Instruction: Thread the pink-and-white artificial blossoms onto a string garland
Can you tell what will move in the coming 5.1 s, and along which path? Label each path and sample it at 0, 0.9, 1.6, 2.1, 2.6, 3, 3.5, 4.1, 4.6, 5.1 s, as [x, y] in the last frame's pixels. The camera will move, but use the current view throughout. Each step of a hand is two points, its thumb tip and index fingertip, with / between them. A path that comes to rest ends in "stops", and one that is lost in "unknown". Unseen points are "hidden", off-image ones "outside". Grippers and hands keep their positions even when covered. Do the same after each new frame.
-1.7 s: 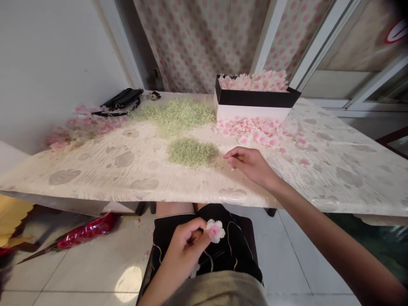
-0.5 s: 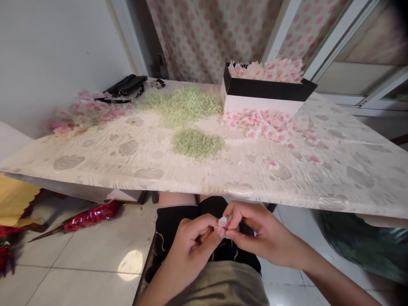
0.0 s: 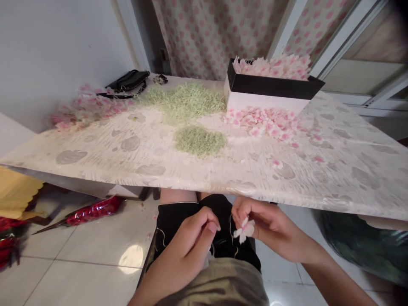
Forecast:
pink-and-white blossom: [245, 229] [246, 262] [247, 267] [240, 218] [248, 228] hidden hidden hidden hidden hidden
pink-and-white blossom sprig: [207, 259] hidden hidden [231, 246] [207, 201] hidden hidden hidden hidden hidden
pink-and-white petal layer: [275, 162] [275, 162] [275, 162] [275, 162] [275, 162] [275, 162] [275, 162] [289, 160] [303, 157] [256, 196]
left hand: [213, 223]/[217, 237] [227, 252]/[230, 263] [228, 255]/[235, 265] [216, 216]/[230, 220] [208, 207]/[214, 204] [209, 210]/[219, 206] [219, 212]/[227, 216] [219, 210]/[226, 215] [224, 208]/[230, 213] [234, 208]/[235, 215]
right hand: [239, 224]/[244, 231] [253, 248]/[243, 266] [253, 253]/[243, 268] [242, 219]/[244, 224] [247, 230]/[243, 230] [292, 15]/[286, 18] [268, 138]/[266, 137] [354, 132]/[341, 140] [319, 160]/[309, 164] [256, 190]/[249, 194]

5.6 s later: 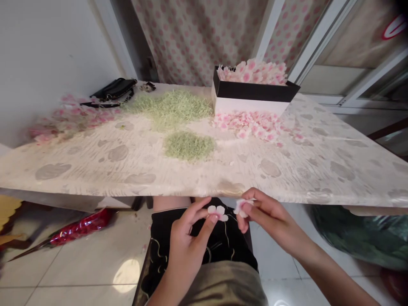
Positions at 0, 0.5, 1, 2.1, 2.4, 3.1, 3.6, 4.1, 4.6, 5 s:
pink-and-white blossom: [217, 213] [226, 221] [226, 224] [226, 225] [224, 226] [215, 221] [214, 214] [223, 224] [242, 226] [243, 229]
pink-and-white petal layer: [243, 207] [229, 220] hidden hidden hidden hidden hidden hidden hidden hidden
left hand: [216, 216]/[211, 198] [221, 220]/[222, 205] [222, 225]/[218, 206] [225, 225]/[226, 231] [221, 224]/[222, 228] [213, 220]/[213, 222] [215, 215]/[216, 217] [218, 223]/[225, 227] [159, 142]/[166, 144] [165, 126]/[163, 121]
right hand: [242, 204]/[242, 210] [228, 221]/[229, 221] [229, 224]/[226, 206] [230, 225]/[225, 203] [231, 163]/[226, 165] [222, 165]/[219, 167] [222, 221]/[221, 227] [226, 223]/[234, 228] [240, 220]/[246, 227] [241, 224]/[249, 232]

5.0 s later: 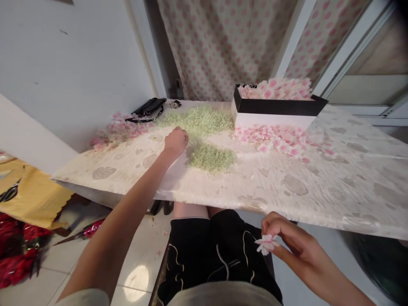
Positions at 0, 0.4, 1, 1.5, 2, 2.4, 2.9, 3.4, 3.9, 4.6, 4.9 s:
pink-and-white blossom: [266, 244] [264, 242] [258, 248] [266, 251] [289, 279] [285, 291] [285, 249] [300, 291] [254, 284] [232, 270] [238, 244]
pink-and-white blossom: hidden hidden hidden hidden hidden hidden hidden hidden [269, 142] [261, 153] [263, 199]
thin green stem: hidden hidden hidden hidden hidden hidden [267, 236] [266, 222] [258, 232] [232, 225] hidden
right hand: [265, 238]/[273, 247] [262, 237]/[269, 247] [261, 243]/[263, 250] [272, 243]/[266, 253] [294, 267]/[289, 282] [292, 271]/[289, 293] [287, 251]/[288, 247] [290, 296]/[280, 283] [264, 138]/[264, 134] [263, 152]/[261, 142] [265, 198]/[260, 179]

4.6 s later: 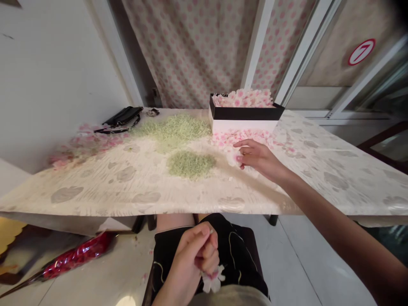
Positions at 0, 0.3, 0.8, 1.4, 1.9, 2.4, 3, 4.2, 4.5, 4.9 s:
pink-and-white blossom: [213, 278] [217, 249] hidden hidden [207, 267] [205, 270] [203, 269] hidden hidden hidden
pink-and-white blossom: [235, 158] [236, 201] [238, 218] [235, 218] [218, 230] [215, 232] [212, 231] [224, 227] [231, 233] [240, 242]
left hand: [210, 225]/[211, 249] [232, 211]/[227, 207] [235, 217]/[234, 233] [233, 218]/[233, 232] [214, 228]/[210, 247] [211, 230]/[208, 249] [208, 230]/[206, 248] [224, 232]/[226, 247] [227, 241]/[232, 252] [217, 243]/[225, 239]
right hand: [236, 157]/[234, 148] [238, 200]/[232, 183] [240, 215]/[233, 199] [238, 217]/[229, 200] [225, 176]/[219, 178] [225, 174]/[223, 179] [226, 173]/[223, 175] [229, 234]/[232, 237] [232, 236]/[232, 232] [237, 242]/[244, 244]

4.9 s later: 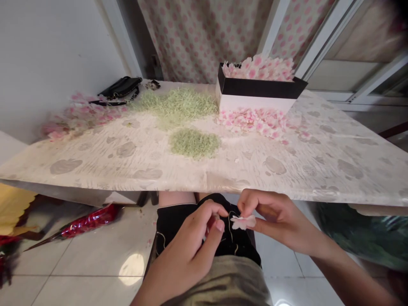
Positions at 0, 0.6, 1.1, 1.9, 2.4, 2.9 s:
pink-and-white blossom: [244, 222] [247, 242] [253, 247] [247, 250] [249, 257] [243, 240]
thin green stem: hidden [223, 224] [224, 224] [235, 234] [242, 241] hidden
left hand: [219, 222]/[227, 218] [221, 225]/[229, 222] [223, 227]/[231, 220] [232, 236]/[234, 248] [237, 246]/[238, 258] [235, 233]/[233, 249]
right hand: [241, 222]/[248, 225] [249, 246]/[251, 243] [253, 251]/[255, 248] [244, 247]/[246, 255] [247, 246]/[249, 262] [240, 240]/[246, 247]

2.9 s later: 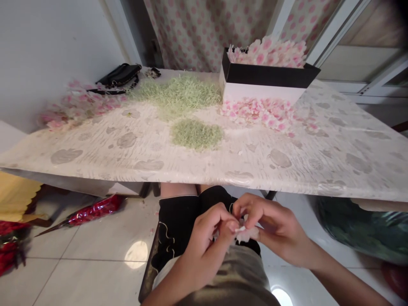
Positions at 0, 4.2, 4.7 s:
pink-and-white blossom: hidden [194, 261] [200, 249]
pink-and-white blossom: [245, 231] [218, 263] hidden
left hand: [237, 225]/[234, 240] [209, 226]/[209, 236] [216, 221]/[215, 231]
right hand: [242, 231]/[248, 239] [301, 120]/[302, 114] [284, 113]/[282, 111]

